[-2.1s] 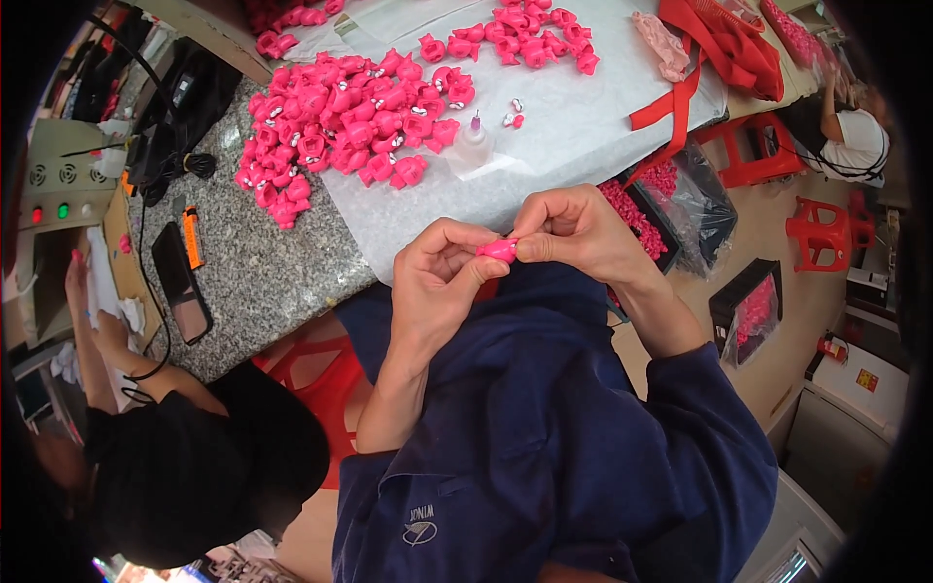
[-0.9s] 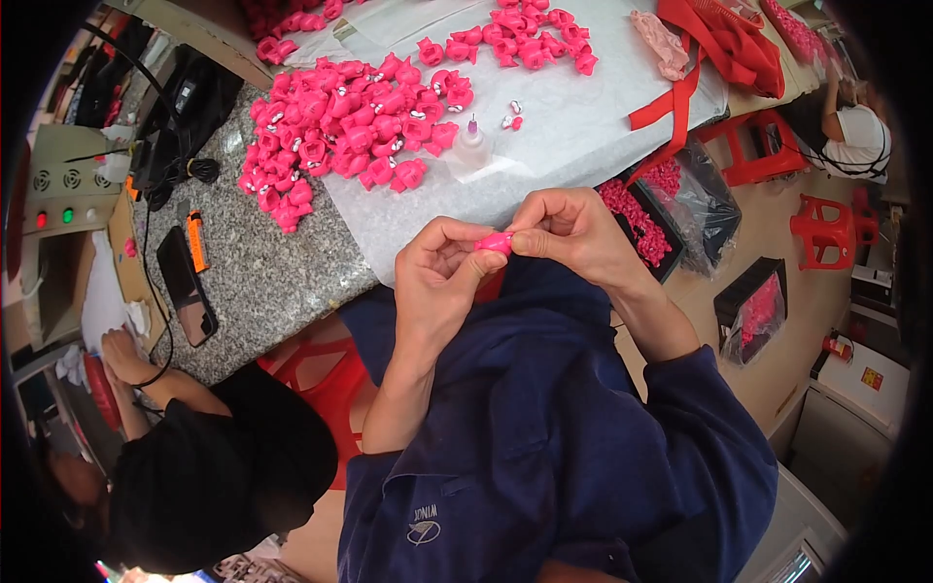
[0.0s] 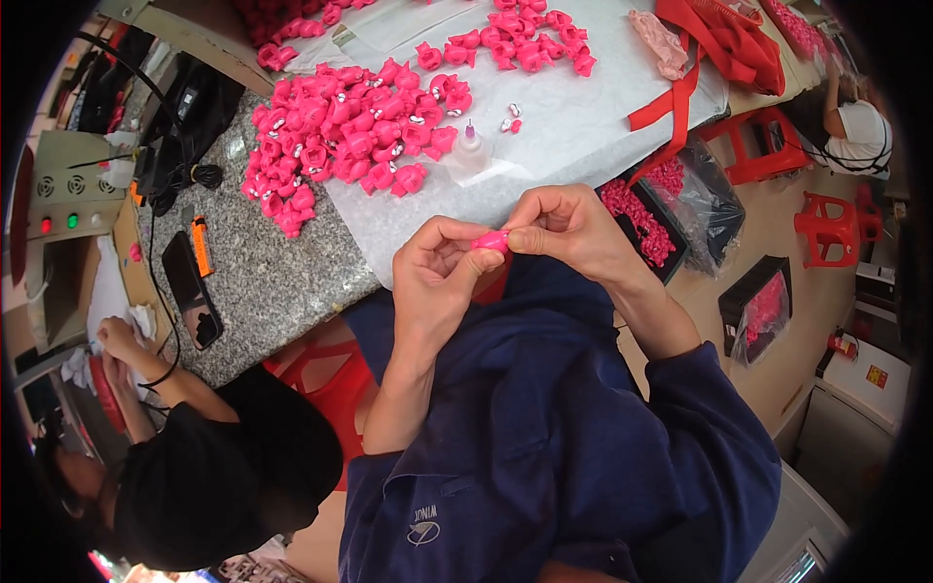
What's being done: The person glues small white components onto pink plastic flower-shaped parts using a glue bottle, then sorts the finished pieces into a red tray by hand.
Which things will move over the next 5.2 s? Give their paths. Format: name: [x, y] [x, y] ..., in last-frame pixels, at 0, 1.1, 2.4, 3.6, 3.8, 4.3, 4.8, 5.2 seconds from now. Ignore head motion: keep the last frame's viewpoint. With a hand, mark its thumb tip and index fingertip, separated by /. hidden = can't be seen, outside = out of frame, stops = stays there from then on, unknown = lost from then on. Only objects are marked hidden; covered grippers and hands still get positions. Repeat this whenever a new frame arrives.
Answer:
pink plastic flower piece: [491, 242] [494, 240] [480, 375] [492, 285] [498, 284] [492, 270] [463, 245] [359, 183]
left hand: [495, 248]/[485, 235] [484, 239]/[490, 219] [479, 376]/[474, 358] [491, 285]/[486, 262] [498, 284]/[492, 261] [490, 275]/[487, 252] [462, 248]/[457, 227] [364, 189]/[354, 164]
right hand: [512, 240]/[510, 236] [520, 237]/[511, 240] [503, 377]/[499, 377] [525, 280]/[516, 280] [532, 281]/[521, 279] [521, 267]/[513, 267] [492, 242]/[483, 242] [531, 201]/[524, 194]

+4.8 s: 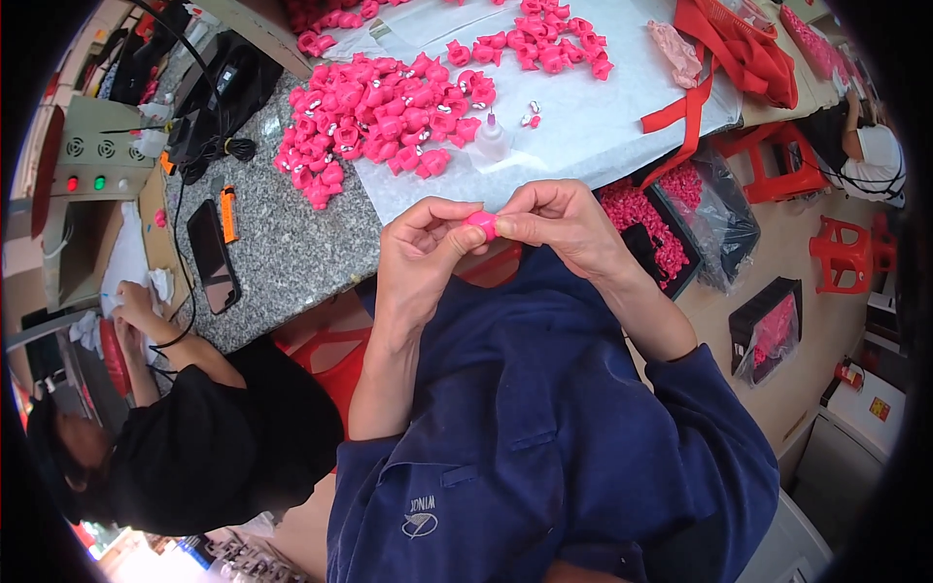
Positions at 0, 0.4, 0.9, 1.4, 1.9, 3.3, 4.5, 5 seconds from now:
pink plastic flower piece: [481, 224] [388, 160] hidden hidden hidden hidden hidden hidden
small glue bottle with purple tip: [491, 138] [491, 138] [491, 138] [502, 154] [545, 77] [579, 36] [732, 30] hidden
left hand: [480, 227]/[476, 208] [393, 165]/[385, 142] [296, 143]/[289, 127] [294, 185]/[285, 169] [345, 186]/[355, 169] [388, 136]/[397, 130] [408, 124]/[414, 120] [441, 69]/[445, 60]
right hand: [508, 223]/[500, 223] [547, 190]/[541, 183] [498, 169]/[521, 111] [495, 171]/[502, 142] [542, 78]/[553, 55] outside [723, 16]/[726, 16] [544, 141]/[550, 112]

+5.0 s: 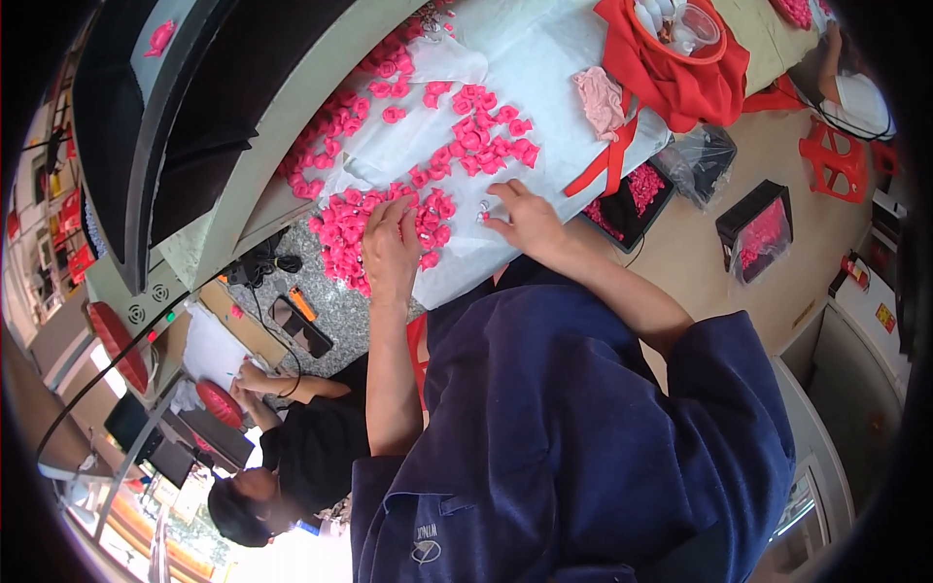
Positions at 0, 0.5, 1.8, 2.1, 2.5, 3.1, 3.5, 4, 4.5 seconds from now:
bunch of pink plastic flowers: [483, 134] [483, 134] [470, 127] [449, 123] [421, 132] [397, 97] [396, 104] [313, 119] hidden
white tissue: [445, 61] [445, 61] [445, 61] [445, 61] [445, 61] [445, 61] [418, 66] [359, 48] [369, 63]
left hand: [412, 212]/[410, 198] [433, 243]/[437, 233] [462, 172]/[438, 113] [455, 161]/[429, 105] [415, 141]/[397, 103] [407, 130]/[379, 85] [396, 119]/[387, 76] [304, 100]/[295, 91] [374, 75]/[361, 47]
right hand: [494, 218]/[495, 192] [489, 215]/[486, 203] [483, 173]/[500, 94] [467, 162]/[474, 87] [419, 159]/[414, 97] [460, 115]/[470, 72] [414, 124]/[427, 78] [343, 105]/[337, 72] [432, 121]/[435, 101]

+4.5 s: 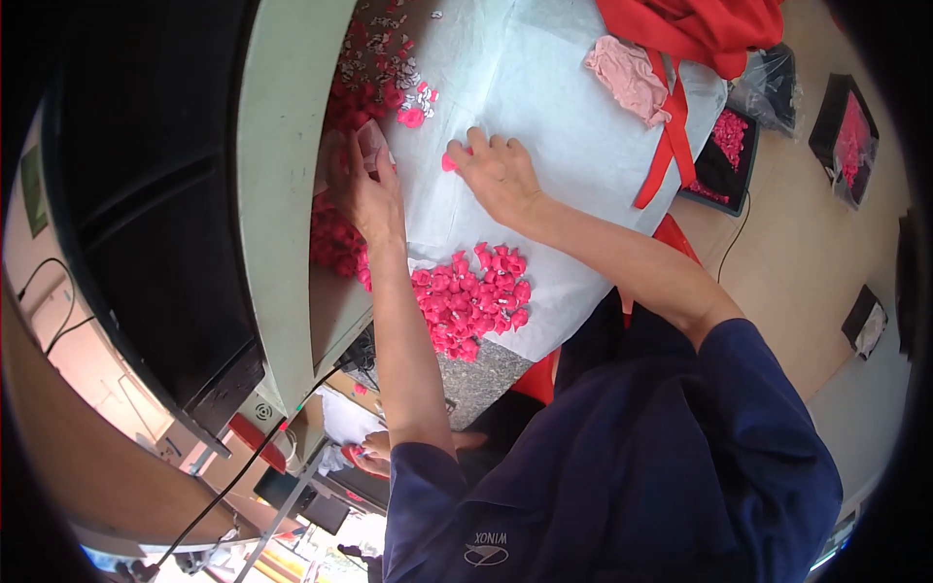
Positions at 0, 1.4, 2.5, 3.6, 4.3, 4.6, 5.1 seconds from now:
pile of small white and pink components: [379, 61] [379, 61] [393, 36] [393, 50] [394, 35] [381, 52] [391, 26]
left hand: [388, 151]/[359, 131] [396, 138]/[390, 124] [385, 128]/[372, 122] [309, 127]/[304, 125] [337, 87]/[324, 75] [322, 107]/[311, 97] [316, 107]/[305, 100]
right hand: [469, 172]/[462, 151] [419, 93]/[411, 85] [387, 105]/[377, 100] [349, 131]/[351, 124] [345, 51]/[324, 43] [360, 56]/[333, 48] [348, 89]/[337, 87]

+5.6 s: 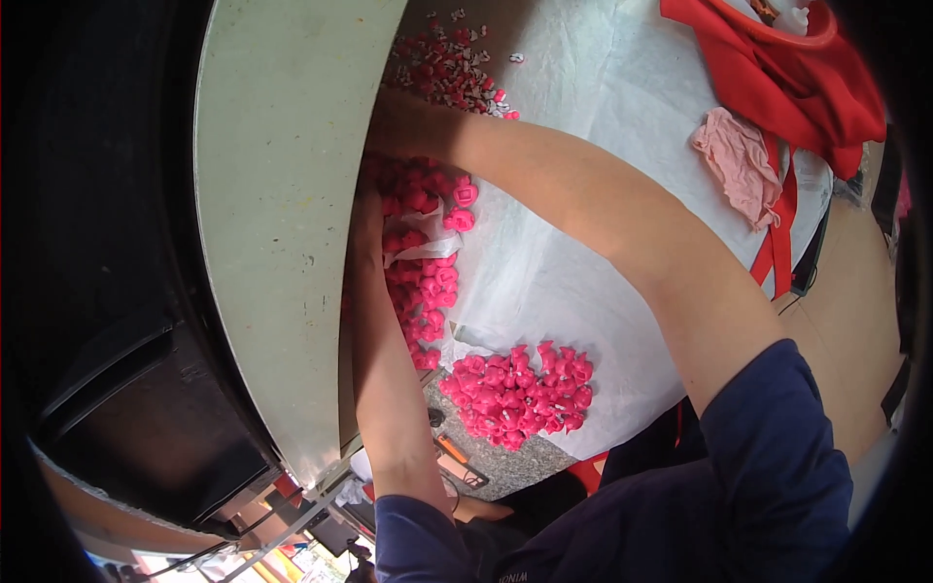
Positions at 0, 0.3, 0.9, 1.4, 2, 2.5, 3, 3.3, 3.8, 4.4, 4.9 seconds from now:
pile of small white and pink components: [449, 73] [449, 73] [449, 73] [429, 67] [431, 67] [431, 67] [428, 76] [451, 50] stops
left hand: [358, 168]/[347, 158] [366, 167]/[347, 165] [359, 173]/[344, 167] [376, 123]/[359, 113] [370, 161]/[359, 159] [395, 156]/[381, 146] [386, 155]/[375, 151] [388, 160]/[379, 155] [382, 169]/[376, 161] [367, 118]/[349, 104] [366, 137]/[344, 121]
right hand: [364, 133]/[356, 130] [355, 138]/[348, 137] [363, 160]/[362, 156] [419, 120]/[415, 112] [383, 125]/[374, 113] [391, 134]/[378, 126] [422, 128]/[404, 120] [373, 105]/[361, 91] [369, 94]/[352, 78] [331, 75]/[326, 72] [327, 74]/[323, 71]

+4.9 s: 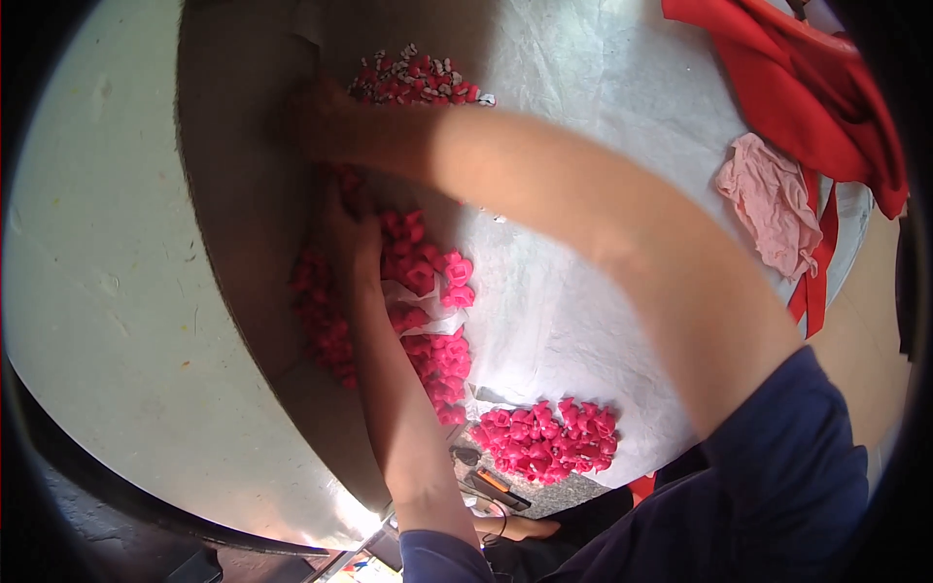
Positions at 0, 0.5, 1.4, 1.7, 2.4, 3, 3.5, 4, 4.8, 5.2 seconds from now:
pile of small white and pink components: [417, 85] [417, 85] [465, 149] [455, 105] [463, 131] [463, 140] hidden hidden hidden hidden
round red tray: hidden hidden hidden hidden hidden hidden [323, 504] [323, 504] [323, 504] [336, 528]
left hand: [359, 189]/[332, 173] [350, 175]/[329, 164] [391, 114]/[389, 103] [364, 116]/[353, 112] [461, 177]/[408, 114] [431, 116]/[417, 110] [618, 372]/[608, 350] [675, 468]/[678, 454] [347, 540]/[362, 523] [352, 538]/[348, 529]
right hand: [300, 128]/[298, 122] [314, 122]/[310, 112] [408, 109]/[396, 98] [481, 211]/[433, 174] [497, 165]/[405, 104] [474, 129]/[432, 83] [465, 154]/[434, 105] [481, 88]/[451, 71] [489, 63]/[461, 38] [468, 117]/[438, 93]

